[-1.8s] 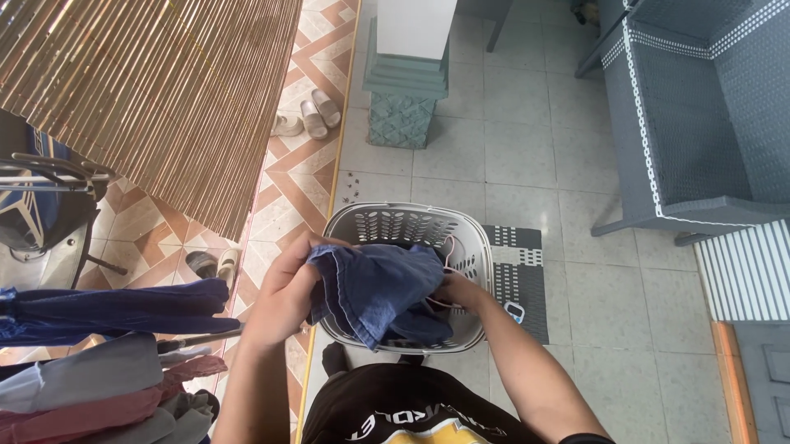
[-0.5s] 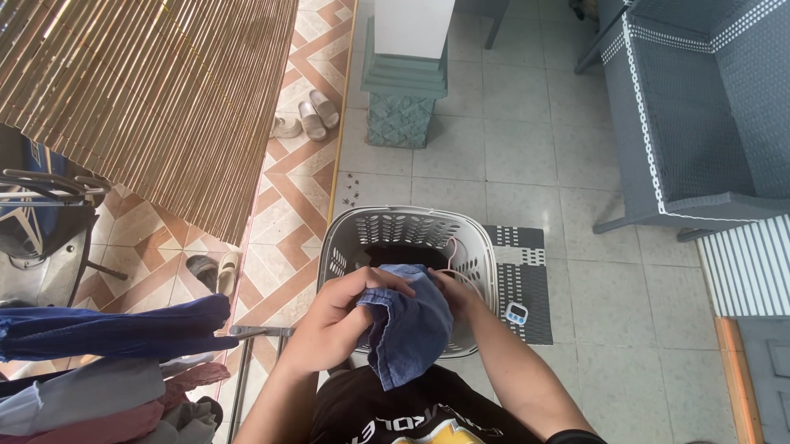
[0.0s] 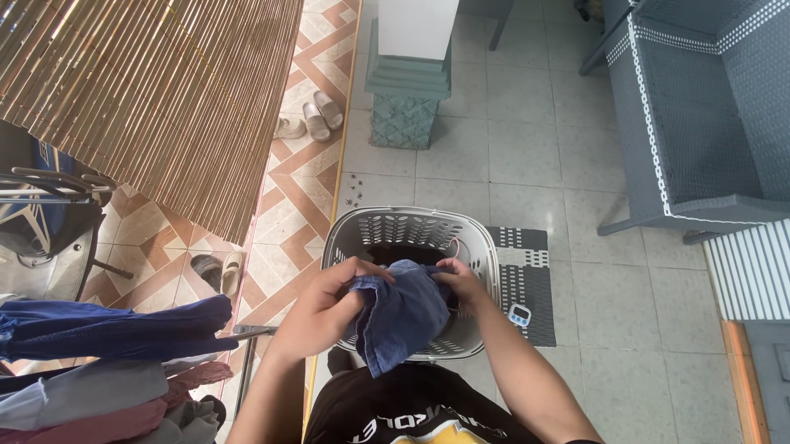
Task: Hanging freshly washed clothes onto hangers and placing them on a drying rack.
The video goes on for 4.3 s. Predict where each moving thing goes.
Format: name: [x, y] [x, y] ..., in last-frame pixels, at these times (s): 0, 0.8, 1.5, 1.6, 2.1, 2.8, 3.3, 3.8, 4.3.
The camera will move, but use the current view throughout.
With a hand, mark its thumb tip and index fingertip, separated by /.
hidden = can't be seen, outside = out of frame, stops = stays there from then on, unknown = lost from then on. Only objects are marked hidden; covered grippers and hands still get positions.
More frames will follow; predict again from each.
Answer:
blue shorts: [401, 312] [412, 276] [414, 274] [414, 274] [398, 274] [425, 262] [431, 257] [420, 261] [421, 282]
left hand: [363, 295]/[380, 286] [384, 288]/[393, 248] [418, 264]/[410, 239] [409, 257]/[404, 235] [366, 233]/[367, 224] [322, 213]/[326, 206] [337, 187]/[339, 185] [372, 230]/[370, 226] [404, 295]/[403, 290]
right hand: [434, 275]/[436, 265] [447, 264]/[450, 243] [436, 277]/[441, 266] [426, 288]/[429, 266] [423, 296]/[424, 281] [510, 253]/[522, 239] [507, 266]/[519, 261] [483, 252]/[484, 240] [486, 271]/[486, 267]

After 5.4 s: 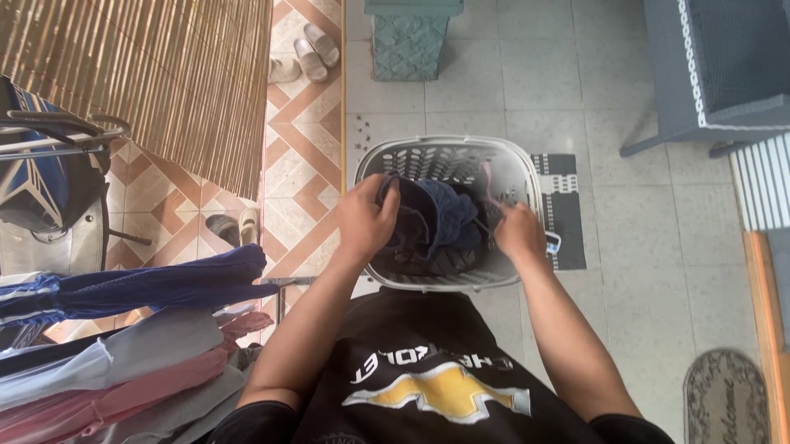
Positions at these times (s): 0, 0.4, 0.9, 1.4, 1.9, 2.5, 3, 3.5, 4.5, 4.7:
blue shorts: [430, 217] [422, 220] [416, 223] [415, 231] [420, 240] [420, 237] [413, 239] [426, 236] [424, 228] [419, 232]
pink plastic hanger: [491, 205] [518, 188] [518, 195] [515, 222] [488, 221] [502, 222] [498, 218] [496, 216] [485, 152] [466, 137]
left hand: [398, 183]/[394, 182] [389, 179]/[376, 185] [401, 183]/[394, 182] [408, 179]/[405, 172] [419, 195]/[408, 183] [416, 218]/[421, 197] [419, 223]/[428, 198] [425, 225]/[431, 204] [422, 207]/[418, 191] [400, 198]/[395, 181]
right hand: [506, 220]/[500, 203] [543, 223]/[555, 202] [548, 211]/[543, 194] [542, 229]/[533, 218] [498, 224]/[489, 216] [516, 222]/[506, 216] [524, 216]/[517, 211] [512, 214]/[505, 210] [433, 237]/[428, 222] [451, 239]/[441, 225]

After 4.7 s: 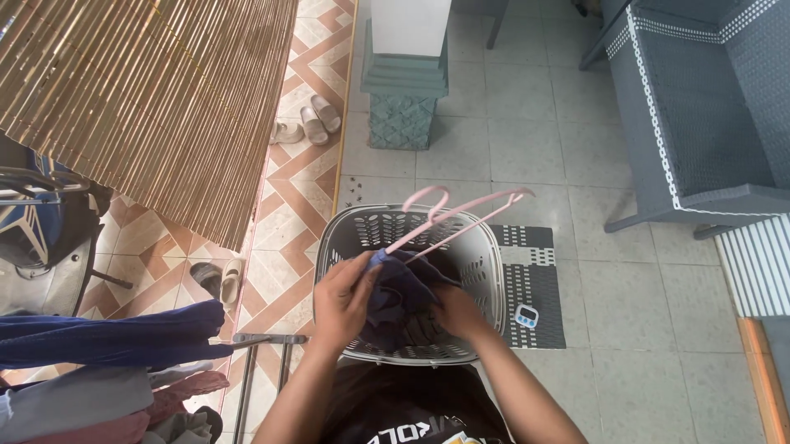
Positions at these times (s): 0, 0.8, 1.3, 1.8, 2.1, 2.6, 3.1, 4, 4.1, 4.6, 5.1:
blue shorts: [397, 300] [411, 291] [415, 290] [420, 294] [414, 292] [428, 280] stops
pink plastic hanger: [432, 228] [417, 260] [423, 264] [436, 271] [436, 264] [446, 251] [440, 249] [438, 253] [437, 253] [443, 245] [442, 254]
left hand: [376, 270]/[373, 253] [346, 283]/[352, 261] [355, 285]/[359, 262] [372, 287]/[377, 266] [369, 279]/[374, 259] [366, 258]/[365, 246] [352, 256]/[353, 251] [350, 263]/[353, 254] [354, 264]/[357, 254] [349, 260]/[348, 247] [344, 264]/[347, 251]
right hand: [431, 305]/[423, 290] [504, 299]/[506, 287] [498, 281]/[507, 272] [480, 281]/[481, 266] [477, 275]/[474, 263] [494, 262]/[492, 250] [512, 285]/[508, 247] [518, 273]/[513, 255] [516, 271]/[512, 255] [529, 266]/[527, 255] [524, 274]/[519, 260]

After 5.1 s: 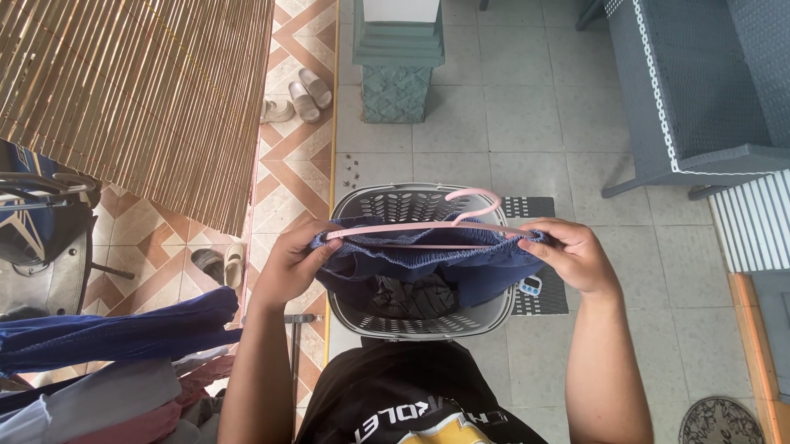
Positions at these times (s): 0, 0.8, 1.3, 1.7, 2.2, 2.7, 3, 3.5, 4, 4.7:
pink plastic hanger: [441, 231] [435, 235] [434, 233] [443, 222] [446, 211] [444, 212] [435, 216] [435, 221] [438, 211] [427, 221]
left hand: [341, 246]/[343, 232] [353, 246]/[353, 243] [354, 246]/[355, 244] [366, 230]/[363, 228] [356, 229]/[348, 205] [344, 223]/[342, 207] [346, 234]/[347, 214] [378, 230]/[376, 218] [366, 217]/[365, 208] [353, 232]/[354, 220]
right hand: [524, 248]/[519, 234] [512, 246]/[508, 232] [503, 245]/[499, 226] [484, 233]/[474, 216] [494, 219]/[484, 208] [474, 219]/[465, 209] [460, 218]/[453, 213] [458, 222]/[451, 220] [510, 242]/[502, 206] [498, 234]/[492, 220]

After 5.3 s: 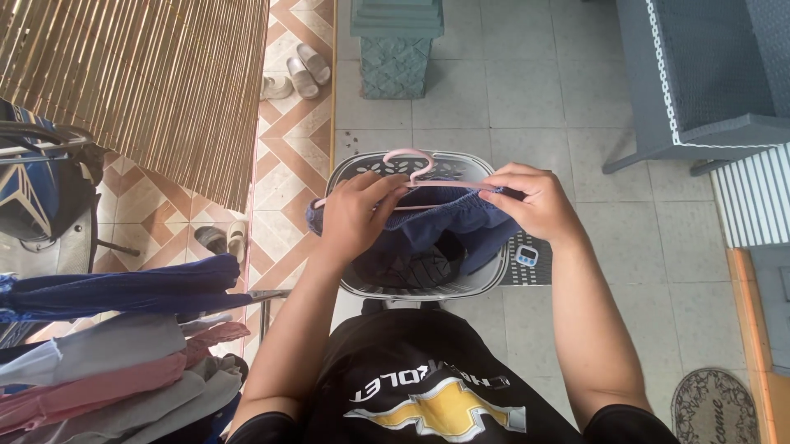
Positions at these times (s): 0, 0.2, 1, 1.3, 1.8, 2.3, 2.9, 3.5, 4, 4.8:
blue shorts: [426, 222] [428, 219] [437, 214] [441, 209] [436, 220] [454, 223] [469, 219] [449, 226] stops
pink plastic hanger: [410, 189] [411, 186] [419, 189] [422, 188] [427, 183] [441, 166] [422, 157] [461, 167] [463, 173] [465, 189]
left hand: [404, 193]/[403, 180] [405, 191]/[407, 177] [428, 187]/[429, 175] [427, 184]/[428, 173] [441, 184]/[438, 176] [351, 175]/[356, 167] [433, 241]/[424, 228] [364, 183]/[366, 184] [367, 192]/[362, 176] [384, 222]/[374, 214]
right hand: [483, 196]/[480, 183] [488, 191]/[491, 166] [502, 179]/[507, 161] [507, 185]/[514, 168] [488, 191]/[488, 181] [512, 175]/[506, 165] [498, 169]/[494, 160] [533, 181]/[528, 165] [531, 186]/[526, 169] [534, 193]/[528, 180]

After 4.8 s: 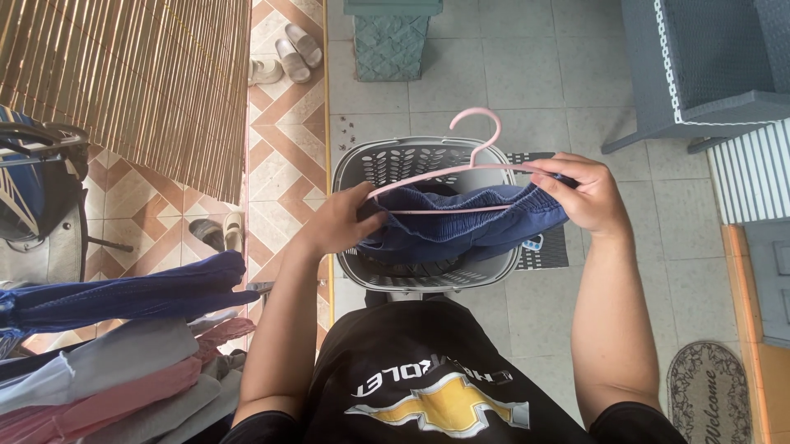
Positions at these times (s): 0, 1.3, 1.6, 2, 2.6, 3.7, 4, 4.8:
blue shorts: [451, 221] [437, 215] [433, 219] [431, 221] [434, 222] [421, 217] [417, 216] [397, 226]
pink plastic hanger: [463, 178] [428, 170] [418, 168] [415, 160] [425, 169] [440, 175] [451, 178] [462, 182]
left hand: [380, 214]/[370, 207] [356, 188]/[346, 194] [345, 189]/[341, 196] [334, 185]/[333, 195] [347, 182]/[332, 195] [362, 184]/[342, 189] [381, 182]/[358, 183] [381, 204]/[372, 195]
right hand: [534, 179]/[528, 166] [532, 182]/[531, 164] [532, 187]/[531, 167] [527, 195]/[526, 180] [537, 196]/[535, 179] [518, 195]/[515, 174] [488, 186]/[483, 166] [505, 179]/[496, 165]

